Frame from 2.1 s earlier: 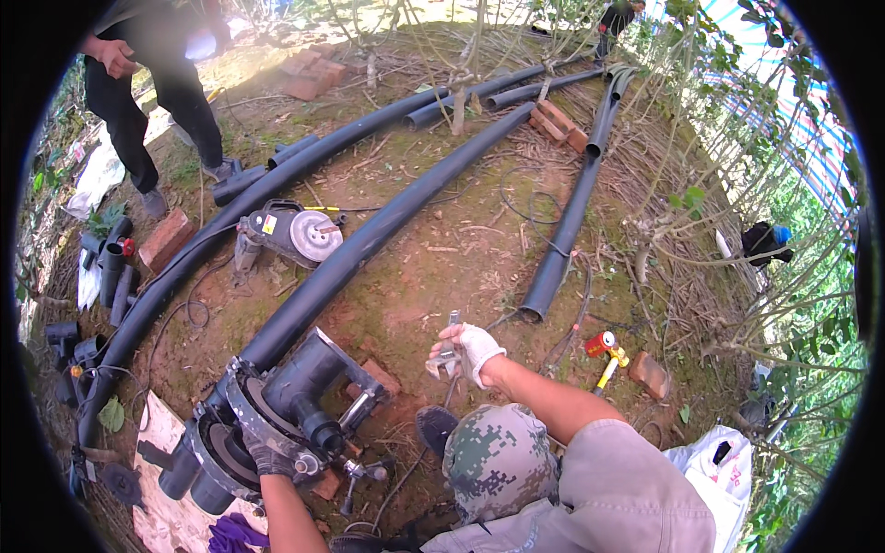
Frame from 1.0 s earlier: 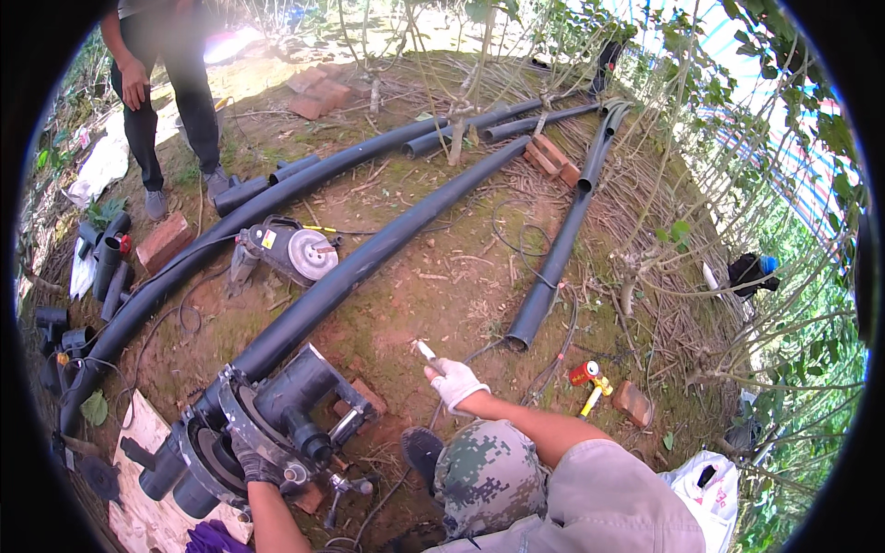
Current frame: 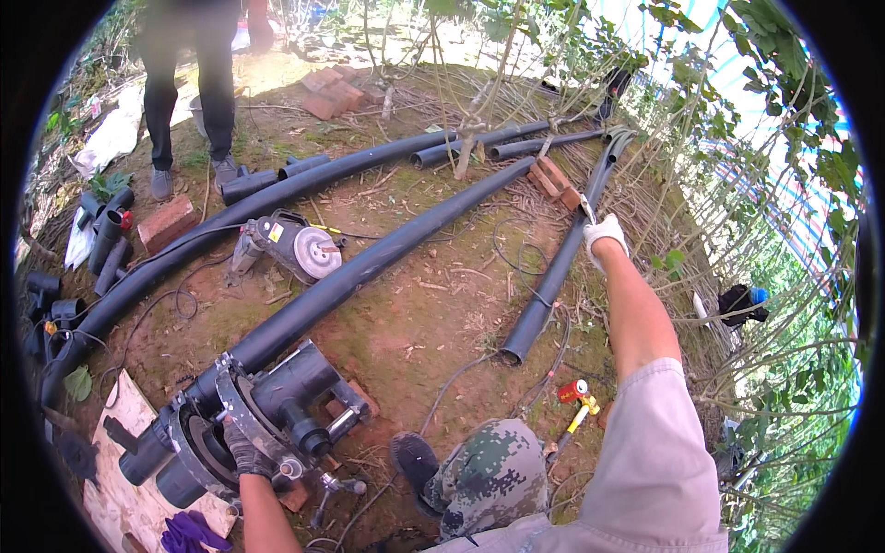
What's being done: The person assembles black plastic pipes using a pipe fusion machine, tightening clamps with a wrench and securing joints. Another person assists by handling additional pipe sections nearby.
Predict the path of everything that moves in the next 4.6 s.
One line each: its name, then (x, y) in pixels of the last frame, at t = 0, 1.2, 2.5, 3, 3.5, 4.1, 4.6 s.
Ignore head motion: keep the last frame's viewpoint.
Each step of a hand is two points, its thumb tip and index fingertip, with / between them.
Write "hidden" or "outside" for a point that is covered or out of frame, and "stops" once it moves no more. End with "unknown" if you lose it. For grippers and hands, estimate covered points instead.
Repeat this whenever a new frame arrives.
silver adjustable wrench: (589, 212) (354, 289) (322, 382) (328, 376) (366, 447) (321, 450) (365, 483)
left hand: (226, 413)/(236, 410) (227, 403)/(239, 399) (241, 401)/(248, 396) (248, 403)/(248, 397) (238, 393)/(246, 392) stops
right hand: (586, 229)/(604, 222) (361, 313)/(370, 293) (329, 401)/(314, 360) (332, 395)/(334, 374) (341, 461)/(343, 442) (327, 458)/(324, 447) (327, 470)/(333, 476)

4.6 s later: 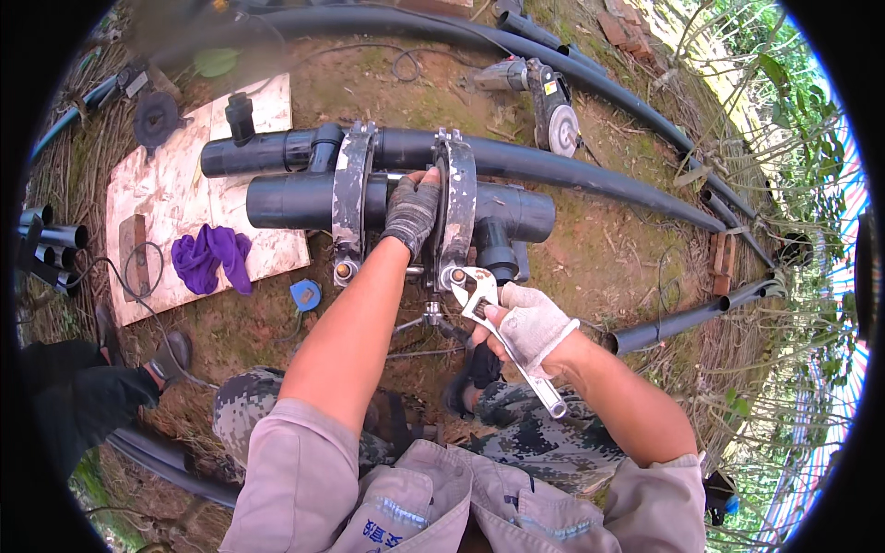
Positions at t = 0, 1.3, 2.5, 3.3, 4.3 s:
silver adjustable wrench: (509, 346) (463, 355) (517, 394) (726, 365) (659, 309)
black plastic tee fitting: (498, 213) (471, 202) (466, 187) (471, 194) (472, 203)
left hand: (434, 171)/(429, 177) (399, 156)/(414, 165) (407, 175)/(402, 178) (397, 165)/(403, 171) (413, 167)/(421, 173)
right hand: (486, 306)/(482, 316) (454, 303)/(447, 311) (503, 343)/(496, 350) (743, 316)/(743, 312) (659, 277)/(654, 284)

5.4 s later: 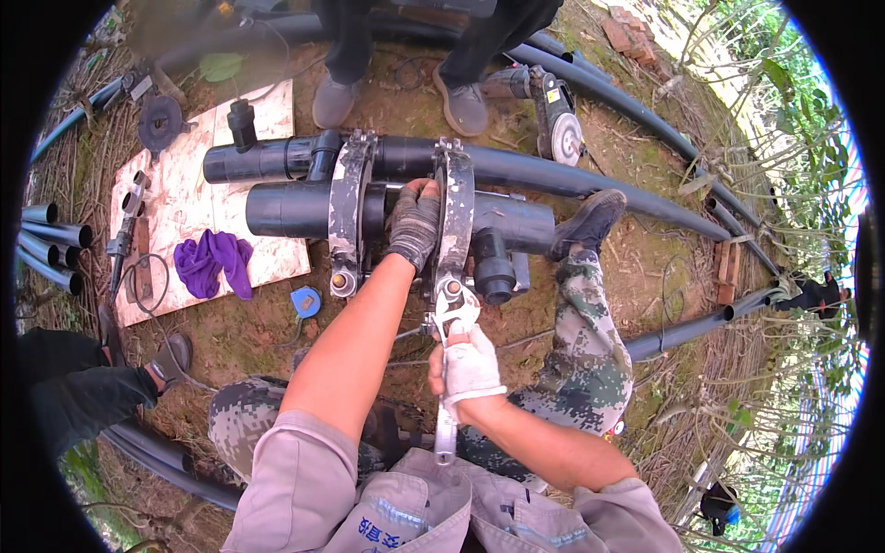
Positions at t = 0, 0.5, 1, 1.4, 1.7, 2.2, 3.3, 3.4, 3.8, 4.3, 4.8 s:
silver adjustable wrench: (449, 376) (516, 345) (437, 367) (503, 374) (517, 338) (462, 374) (425, 392) (423, 392) (414, 388) (429, 396) (445, 404)
blue and white tape measure: (306, 301) (306, 301) (306, 301) (306, 301) (306, 301) (306, 301) (306, 301) (306, 301) (300, 301) (296, 338) (437, 410)
left hand: (431, 183)/(429, 185) (436, 183)/(433, 183) (441, 186)/(429, 183) (437, 212)/(409, 202) (434, 192)/(405, 199) (433, 207)/(405, 207) (277, 323)/(269, 309) (301, 328)/(289, 303) (310, 321)/(300, 286) (301, 407)/(312, 298) (440, 406)/(442, 323)
right hand: (457, 322)/(443, 335) (486, 310)/(484, 330) (456, 318)/(434, 330) (478, 343)/(473, 357) (480, 308)/(485, 324) (458, 313)/(449, 330) (432, 400)/(443, 392) (427, 402)/(437, 394) (414, 390)/(419, 383) (341, 339)/(321, 313) (470, 325)/(435, 323)

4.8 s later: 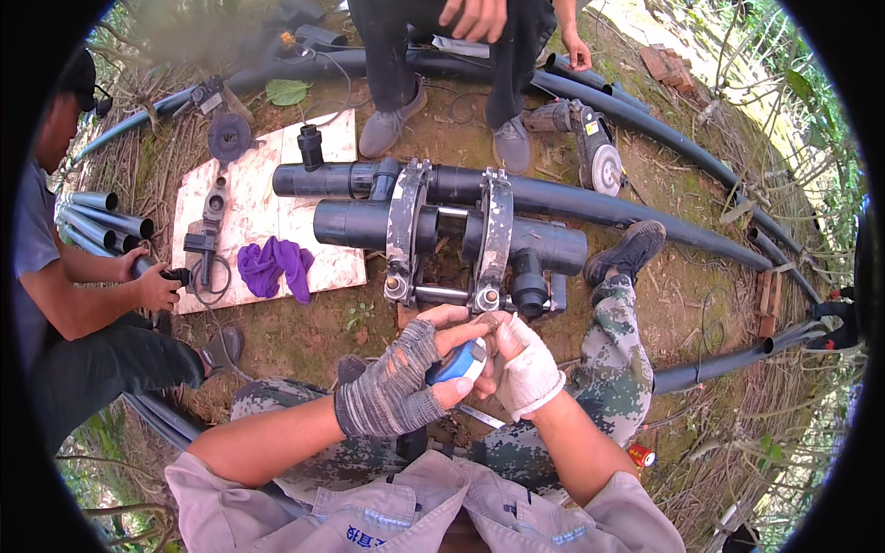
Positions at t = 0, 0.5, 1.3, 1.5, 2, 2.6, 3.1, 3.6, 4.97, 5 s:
blue and white tape measure: (458, 365) (465, 370) (470, 401) (462, 398) (446, 333) (434, 323) (454, 332) (474, 373) (441, 307) (442, 302)
left hand: (468, 391)/(477, 320) (476, 384)/(478, 332) (456, 336)/(472, 333) (484, 372)/(489, 356) (472, 363)/(474, 314) (468, 335)/(454, 309) (467, 374)/(441, 274) (441, 327)/(457, 318) (433, 300)/(449, 333) (434, 300)/(450, 332)
right hand: (501, 324)/(473, 325) (494, 354)/(488, 313) (475, 388)/(470, 356) (497, 377)/(497, 368) (499, 343)/(507, 323) (487, 375)/(493, 328) (503, 350)/(505, 327) (459, 353)/(462, 342) (557, 205)/(558, 200) (568, 212)/(568, 209)

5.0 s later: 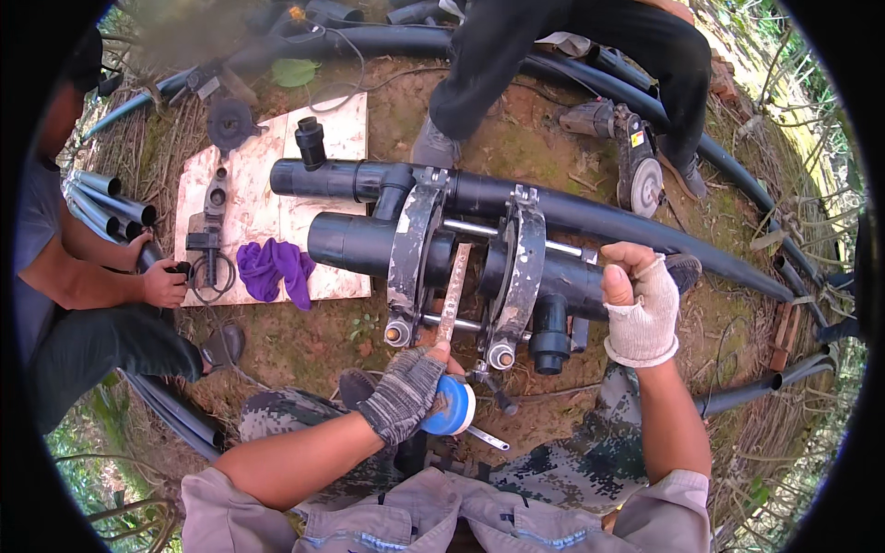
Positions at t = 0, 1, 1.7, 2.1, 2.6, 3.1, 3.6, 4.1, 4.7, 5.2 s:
blue and white tape measure: (447, 405) (424, 413) (424, 401) (428, 393) (437, 386) (437, 381) (415, 384) (386, 401) (375, 390) (437, 395)
three-spoke metal crank handle: (483, 373) (490, 374) (469, 374) (454, 375) (458, 372) (456, 375) (449, 368) (456, 373) stops
left hand: (442, 344)/(457, 379) (424, 346)/(437, 376) (429, 338)/(435, 369) (415, 340)/(404, 344) (426, 348)/(409, 346) (431, 351)/(412, 348) (418, 335)/(406, 336) (384, 330)/(398, 344) (392, 333)/(377, 334) (425, 347)/(411, 349)
right hand: (612, 272)/(612, 263) (444, 405)/(446, 397) (446, 380)/(457, 381) (394, 393)/(387, 381) (398, 391)/(394, 365) (412, 388)/(404, 382) (416, 390)/(418, 380) (463, 432)/(472, 416) (530, 345)/(528, 332) (520, 197)/(507, 188)

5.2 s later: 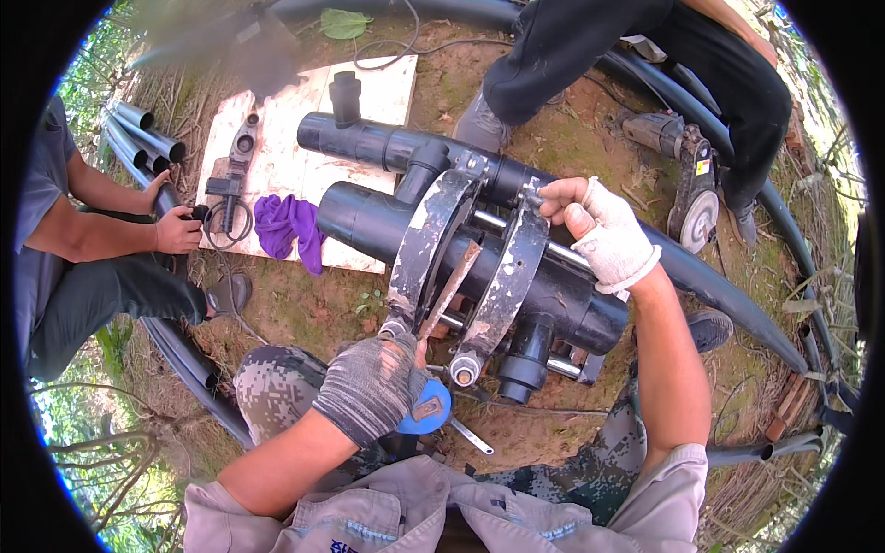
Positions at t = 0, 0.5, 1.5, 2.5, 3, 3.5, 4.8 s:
silver adjustable wrench: (469, 435) (469, 435) (469, 435) (448, 411) (495, 437) (523, 415) (531, 417)
blue and white tape measure: (423, 406) (436, 399) (426, 401) (387, 412) (404, 377) (422, 379) (434, 351)
left hand: (421, 353)/(406, 351) (426, 359)/(412, 370) (421, 355)/(408, 363) (395, 354)/(385, 359) (416, 320)/(403, 314) (420, 328)/(407, 324) (420, 339)/(406, 335)
right hand: (563, 212)/(551, 195) (566, 216)/(541, 198) (653, 275)/(641, 270) (467, 421)/(466, 417) (508, 441)/(506, 430) (544, 431)/(551, 416) (549, 437)/(555, 427)

